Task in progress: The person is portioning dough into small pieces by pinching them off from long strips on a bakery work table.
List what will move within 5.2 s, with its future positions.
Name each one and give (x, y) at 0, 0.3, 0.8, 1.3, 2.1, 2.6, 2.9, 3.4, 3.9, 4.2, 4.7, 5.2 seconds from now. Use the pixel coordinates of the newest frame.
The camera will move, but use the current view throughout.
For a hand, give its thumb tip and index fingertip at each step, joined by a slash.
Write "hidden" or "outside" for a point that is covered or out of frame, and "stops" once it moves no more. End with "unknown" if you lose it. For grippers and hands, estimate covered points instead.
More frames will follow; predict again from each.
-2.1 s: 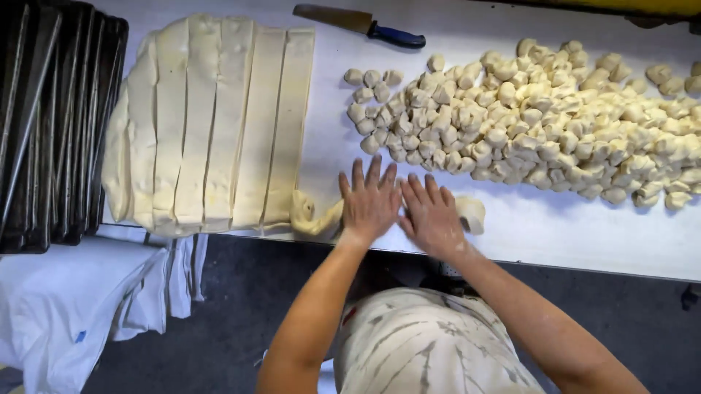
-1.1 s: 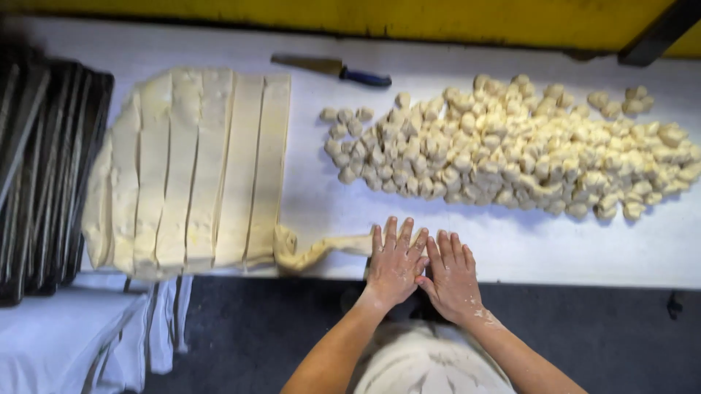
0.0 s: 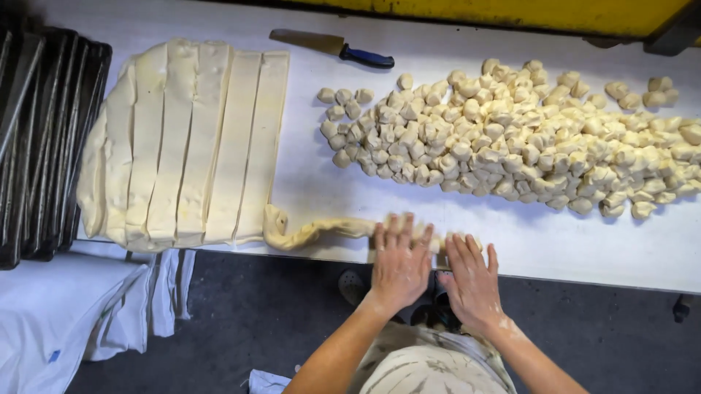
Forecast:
left hand: (429, 251)/(427, 223) (440, 203)/(430, 194) (420, 259)/(411, 236) (438, 244)/(435, 227) (441, 234)/(430, 197) (439, 233)/(433, 228) (427, 202)/(419, 205) (426, 239)/(421, 222) (431, 196)/(419, 201) (413, 223)/(406, 209) (424, 215)/(418, 207) (418, 234)/(410, 219)
right hand: (437, 274)/(442, 237) (440, 223)/(442, 198) (457, 244)/(460, 222) (455, 217)/(448, 223) (457, 215)/(458, 193) (432, 207)/(438, 221) (438, 257)/(438, 261) (424, 211)/(427, 227) (443, 233)/(445, 237) (435, 189)/(431, 184) (435, 226)/(429, 233) (412, 210)/(414, 218)

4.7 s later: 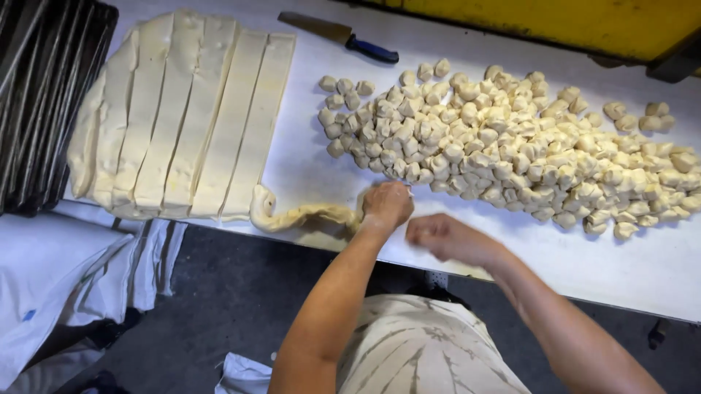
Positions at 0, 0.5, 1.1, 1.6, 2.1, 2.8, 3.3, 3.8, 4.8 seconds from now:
rolled dough rope: (329, 212) (327, 205) (328, 208) (323, 211) (311, 205) (304, 198) (307, 208) (300, 203) (279, 212)
left hand: (407, 202)/(402, 194) (397, 219)/(391, 203) (383, 213)/(379, 199) (402, 191)/(392, 190) (370, 213)/(366, 200) (358, 211)/(351, 189) (369, 212)/(361, 208) (373, 193)/(356, 194) (331, 214)/(331, 191)
right hand: (413, 211)/(407, 218) (395, 195)/(396, 204) (409, 181)/(407, 173) (390, 217)/(387, 224) (375, 189)/(376, 199) (392, 174)/(397, 156) (366, 193)/(371, 204) (426, 253)/(434, 238) (345, 188)/(345, 205)

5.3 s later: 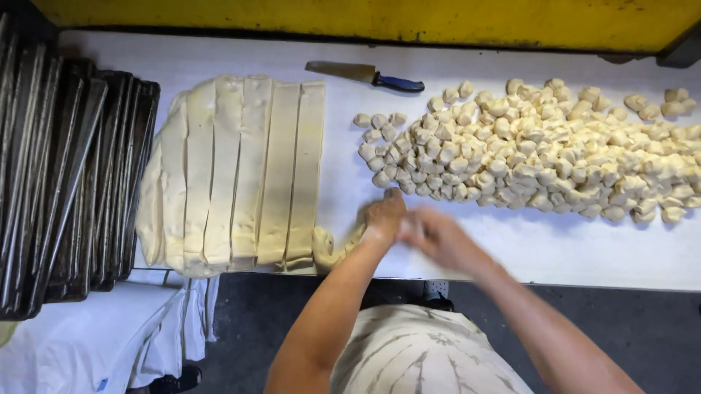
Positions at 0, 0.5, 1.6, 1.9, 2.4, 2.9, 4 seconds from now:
rolled dough rope: (350, 243) (346, 252) (339, 227) (338, 239) (338, 224) (339, 245) (340, 242)
left hand: (412, 220)/(401, 206) (397, 230)/(389, 211) (382, 210)/(375, 196) (371, 226)/(370, 212) (383, 215)/(371, 198) (383, 223)/(379, 220) (392, 218)/(382, 207)
right hand: (405, 243)/(401, 225) (390, 203)/(395, 214) (376, 235)/(382, 230) (376, 203)/(379, 206) (376, 216)/(379, 201) (380, 205)/(385, 213) (386, 215)/(392, 178)

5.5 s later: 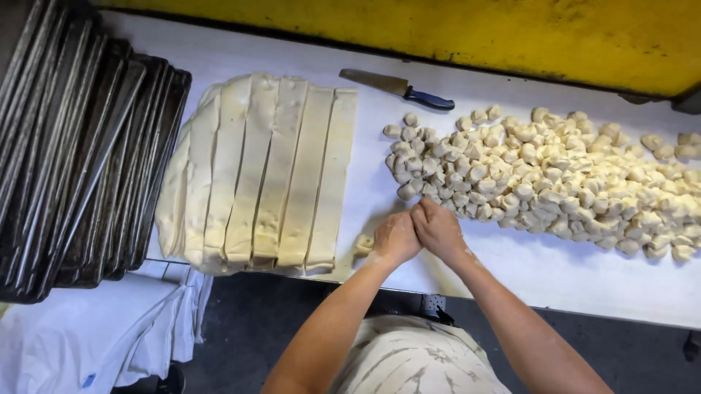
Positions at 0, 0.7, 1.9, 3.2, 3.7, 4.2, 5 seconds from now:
rolled dough rope: (375, 241) (379, 231) (369, 224) (377, 204) (391, 218) (405, 203) (403, 208)
left hand: (416, 234)/(411, 227) (391, 236)/(391, 220) (402, 217)/(395, 218) (379, 221)/(373, 202) (401, 220)/(401, 210) (396, 215)/(401, 183) (405, 215)/(406, 201)
right hand: (417, 208)/(417, 216) (398, 216)/(397, 221) (406, 244)/(397, 244) (436, 195)/(442, 179) (402, 197)/(406, 208) (424, 193)/(420, 186) (414, 208)/(416, 201)

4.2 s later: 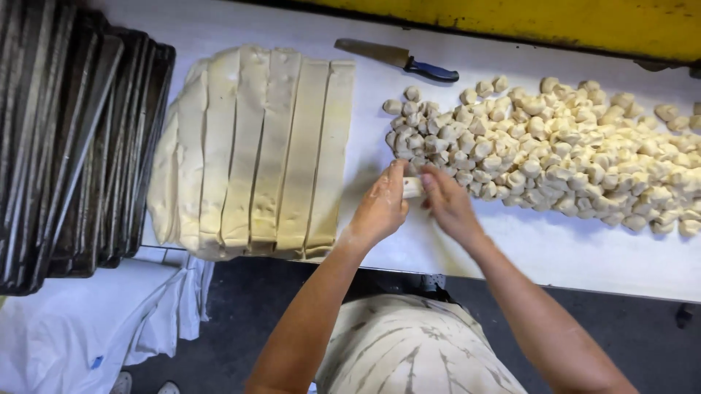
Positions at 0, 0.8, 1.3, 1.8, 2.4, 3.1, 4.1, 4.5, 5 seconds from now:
rolled dough rope: (409, 188) (407, 194) (402, 186) (392, 176) (397, 179) (379, 179) (378, 217) (403, 202) hidden
left hand: (400, 201)/(405, 167) (409, 201)/(410, 186) (399, 193)/(398, 177) (389, 181)/(390, 162) (402, 187)/(397, 165) (390, 182)/(385, 189) (367, 191)/(393, 222) (418, 219)/(416, 236) (364, 240)/(369, 253)
right hand: (429, 177)/(424, 170) (419, 194)/(420, 186) (462, 203)/(462, 206) (489, 343)/(499, 338) (413, 157)/(406, 175) (421, 233)/(416, 232) (379, 198)/(381, 208) (413, 165)/(417, 183) (444, 121)/(442, 121)

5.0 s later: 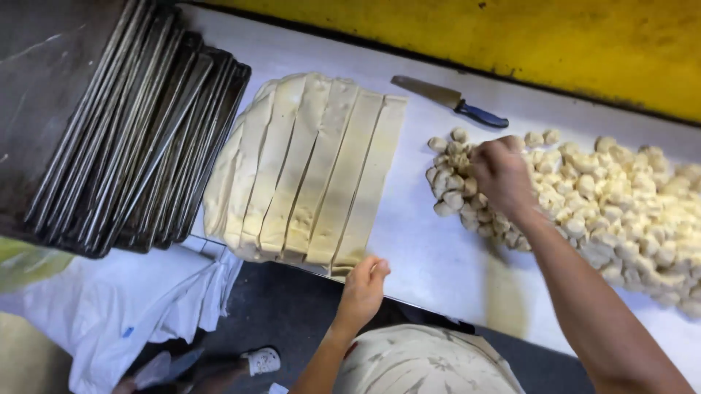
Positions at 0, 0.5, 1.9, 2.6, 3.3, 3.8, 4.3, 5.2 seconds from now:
flat dough strip: (321, 170) (321, 170) (318, 154) (283, 240) (492, 282) (511, 280) (498, 269) (486, 266)
left hand: (385, 258)/(387, 271) (343, 252)/(354, 248) (357, 86)/(363, 79) (359, 194)/(367, 195) (402, 249)/(401, 233) (458, 241)/(430, 240) (440, 246)/(441, 221) (461, 288)/(473, 235)
right hand: (481, 155)/(479, 156) (450, 116)/(450, 118) (356, 115)/(372, 92) (321, 232)/(294, 211) (526, 305)/(540, 288) (453, 253)/(456, 248) (440, 264)/(443, 237) (473, 301)/(493, 248)

